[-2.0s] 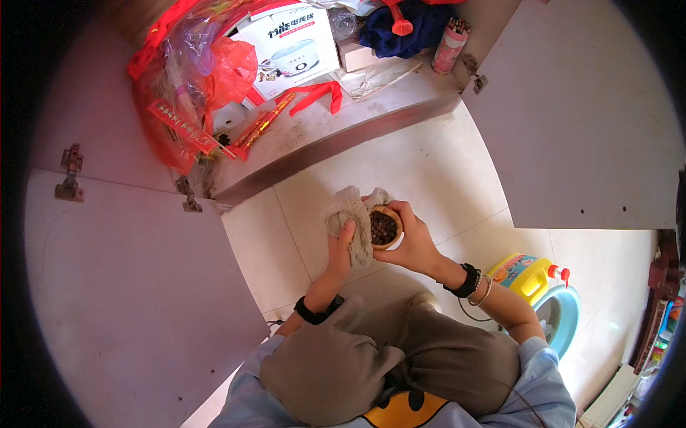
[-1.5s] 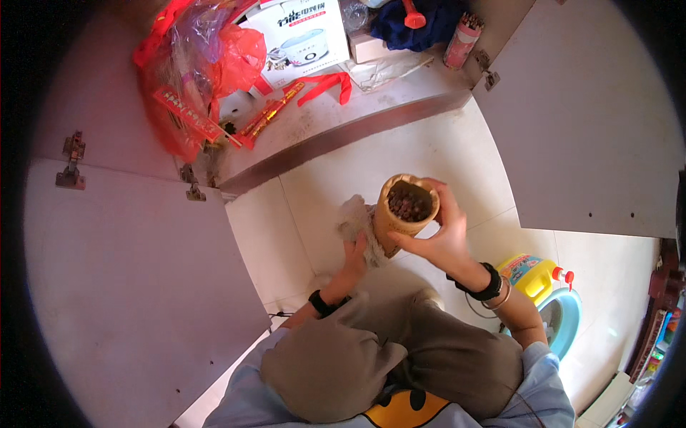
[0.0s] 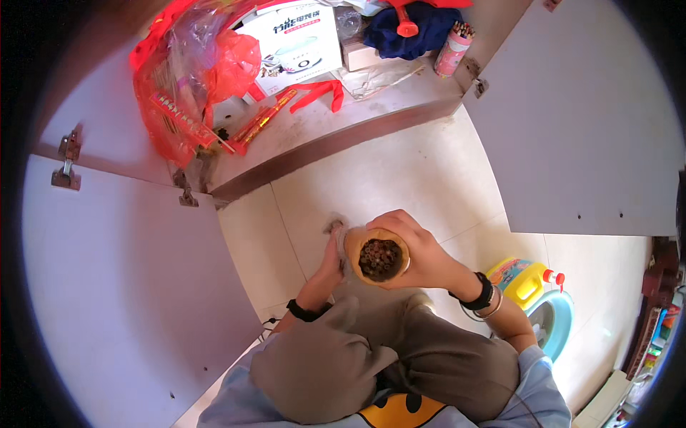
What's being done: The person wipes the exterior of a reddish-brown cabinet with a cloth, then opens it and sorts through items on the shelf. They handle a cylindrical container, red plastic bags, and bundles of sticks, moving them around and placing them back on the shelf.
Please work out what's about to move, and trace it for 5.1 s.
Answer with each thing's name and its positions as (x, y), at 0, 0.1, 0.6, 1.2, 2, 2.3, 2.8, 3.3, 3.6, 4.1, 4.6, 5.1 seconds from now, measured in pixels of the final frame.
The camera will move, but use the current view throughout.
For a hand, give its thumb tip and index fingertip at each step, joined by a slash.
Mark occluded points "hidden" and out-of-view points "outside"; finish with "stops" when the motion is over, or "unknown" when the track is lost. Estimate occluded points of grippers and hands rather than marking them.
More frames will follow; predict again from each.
brown cardboard tube: (374, 255) (369, 239) (358, 199) (344, 180) (448, 141) (471, 144) (469, 150) (462, 148) stops
grey cleaning cloth: (338, 238) (337, 227) (339, 203) (332, 198) (311, 225) (287, 229) (305, 218) (340, 212) (350, 185) (367, 68) (366, 82) (351, 87)
left hand: (344, 227)/(359, 228) (332, 220)/(347, 218) (338, 212)/(339, 192) (323, 188)/(346, 180) (288, 204)/(308, 205) (255, 220)/(273, 208) (280, 199)/(300, 197) (323, 193)/(345, 197) (330, 195)/(341, 196) (277, 172)/(279, 160) (221, 157)/(231, 150) (210, 146)/(220, 142)
right hand: (378, 279)/(372, 227) (365, 264)/(375, 211) (356, 227)/(374, 179) (366, 188)/(392, 141) (452, 144)/(479, 129) (475, 137)/(499, 131) (488, 142)/(507, 130) (355, 223)/(346, 193) (361, 182)/(347, 166) (376, 63)/(367, 51) (323, 97)/(317, 84) (269, 147)/(269, 139)

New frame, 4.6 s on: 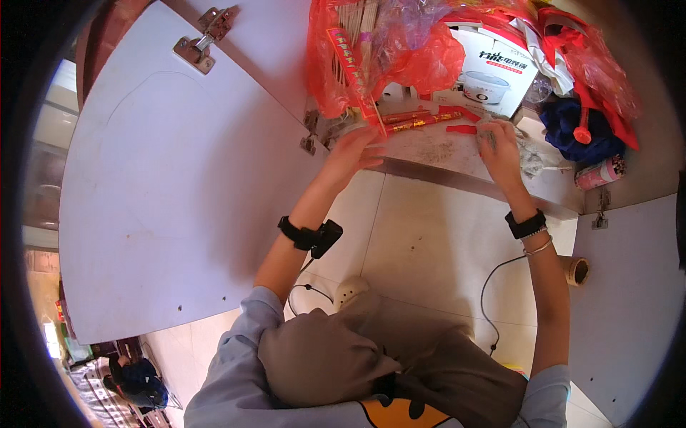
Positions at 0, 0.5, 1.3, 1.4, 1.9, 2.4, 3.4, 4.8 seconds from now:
grey cleaning cloth: (523, 153) (510, 148) stops
red printed paper strip: (353, 75) (353, 75) (356, 78) (351, 83) (293, 93) (305, 104) (362, 41) hidden
thin wooden stick: hidden hidden (391, 125) (384, 107) (349, 99) (353, 46) hidden hidden
left hand: (368, 132)/(379, 130) (363, 114)/(371, 115) (360, 121)/(366, 122) (354, 124)/(361, 126) (305, 138)/(318, 139) (319, 148)/(330, 148) (340, 81)/(324, 75) (310, 50)/(300, 41)
right hand: (483, 140)/(485, 126) (411, 148)/(412, 140) (392, 131)/(391, 129) (390, 127)/(388, 128) (355, 101)/(347, 107) (346, 49)/(364, 42) (354, 55)/(364, 53) (398, 58)/(398, 76)

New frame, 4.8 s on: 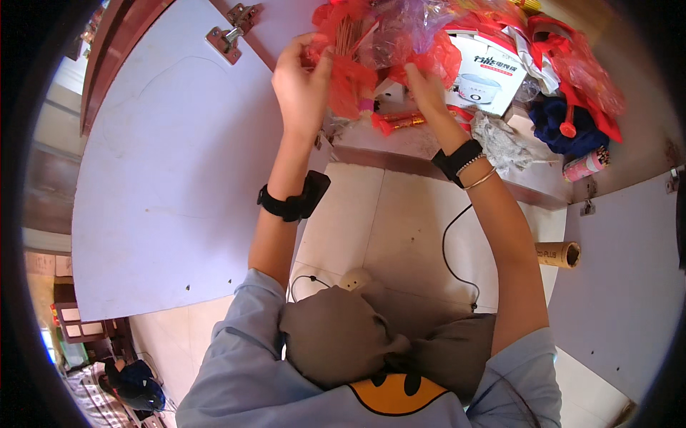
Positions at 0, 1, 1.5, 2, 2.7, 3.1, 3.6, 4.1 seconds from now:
red plastic bag of sticks: (347, 62) (349, 68) (340, 63) (351, 95) (349, 103) (339, 102) (329, 104) (278, 137)
stick bundle with purple band: (367, 103) (380, 105) (382, 94) (359, 77) (345, 98) (335, 114) hidden hidden
left hand: (329, 50)/(321, 42) (327, 49)/(306, 29) (341, 99)/(353, 59) (342, 47)/(337, 38) (350, 69)/(361, 59) (334, 64)/(337, 51) (324, 73)/(331, 59) (193, 89)/(195, 69)
right hand: (402, 61)/(401, 78) (368, 61)/(350, 68) (376, 51)/(359, 56) (365, 77)/(365, 70) (341, 105)/(359, 58) (352, 118)/(364, 68) (330, 134)/(334, 112) (299, 188)/(284, 157)

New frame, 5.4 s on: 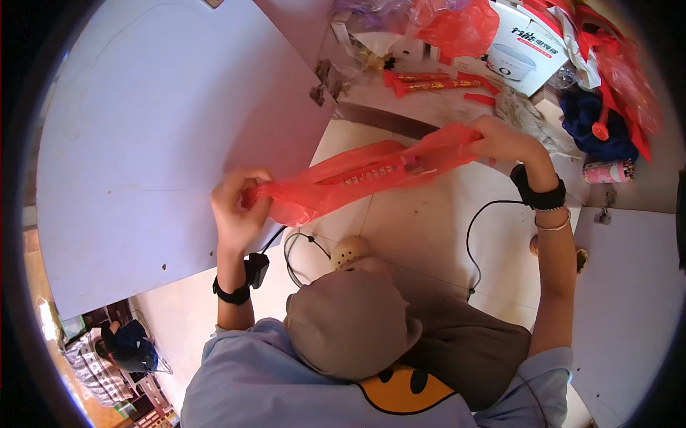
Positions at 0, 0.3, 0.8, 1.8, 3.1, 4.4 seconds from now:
red printed paper strip: (371, 174) (396, 180) (388, 188) (378, 191) hidden hidden
red plastic bag of sticks: (362, 177) (391, 176) (407, 196) (405, 196) (399, 205) (399, 205)
stick bundle with purple band: (407, 164) (443, 172) (377, 205) (377, 206) (388, 226) (388, 226)
clear plastic bag with red-gold paper: (429, 13) (429, 13) (429, 13) (429, 13) outside (519, 85)
left hand: (259, 192)/(262, 181) (310, 176)/(295, 155) (338, 218)/(337, 202) (329, 228)/(333, 217) (398, 3)/outside (415, 2)/(424, 20)
right hand: (465, 151)/(465, 151) (490, 155)/(490, 157) (443, 92)/(441, 73) (427, 97)/(424, 81) (511, 12)/(492, 12) (494, 249)/(490, 256)

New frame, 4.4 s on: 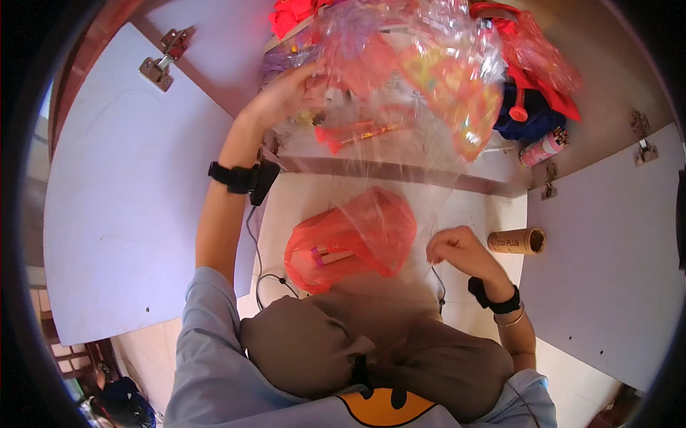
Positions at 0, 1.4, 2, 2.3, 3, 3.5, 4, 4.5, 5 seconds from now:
clear plastic bag with red-gold paper: (413, 102) (430, 221) (422, 218) (447, 255) (445, 241) (426, 258) (430, 248) (432, 249) (417, 266)
pink tube of pencils: (543, 148) (543, 148) (543, 148) (543, 148) (543, 148) (541, 148) (541, 147) (518, 174) (504, 203)
left hand: (317, 58)/(331, 69) (368, 199)/(375, 190) (381, 195)/(386, 182) (417, 250)/(425, 248) (403, 240)/(418, 221) (383, 285)/(385, 283) (399, 260)/(397, 259) (405, 260)/(420, 244) (385, 271)/(393, 262)
right hand: (436, 253)/(434, 260) (480, 250)/(474, 249) (527, 303)/(529, 300) (531, 322)/(530, 321) (511, 244)/(512, 237) (549, 136)/(575, 138) (539, 134)/(560, 154) (513, 169)/(535, 174) (499, 199)/(521, 206)

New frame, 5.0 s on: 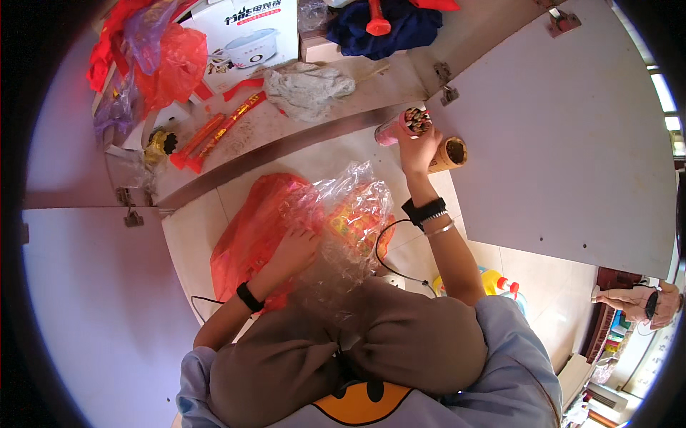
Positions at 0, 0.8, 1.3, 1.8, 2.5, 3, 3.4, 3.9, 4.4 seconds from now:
pink tube of pencils: (402, 126) (406, 124) (377, 148) stops
red ribbons with gold lettering: (109, 43) (109, 43) (109, 43) (131, 10) (150, 1) outside (124, 15) (102, 55) (145, 54)
left hand: (314, 253)/(317, 240) (312, 241)/(314, 229) (216, 142)/(208, 113) (131, 63)/(124, 35) (124, 41)/(143, 11) (132, 34)/(135, 23) unknown
right hand: (395, 125)/(422, 121) (407, 107)/(439, 95) (377, 69)/(379, 62) outside outside outside outside (366, 11)/(361, 10) (357, 53)/(356, 49)

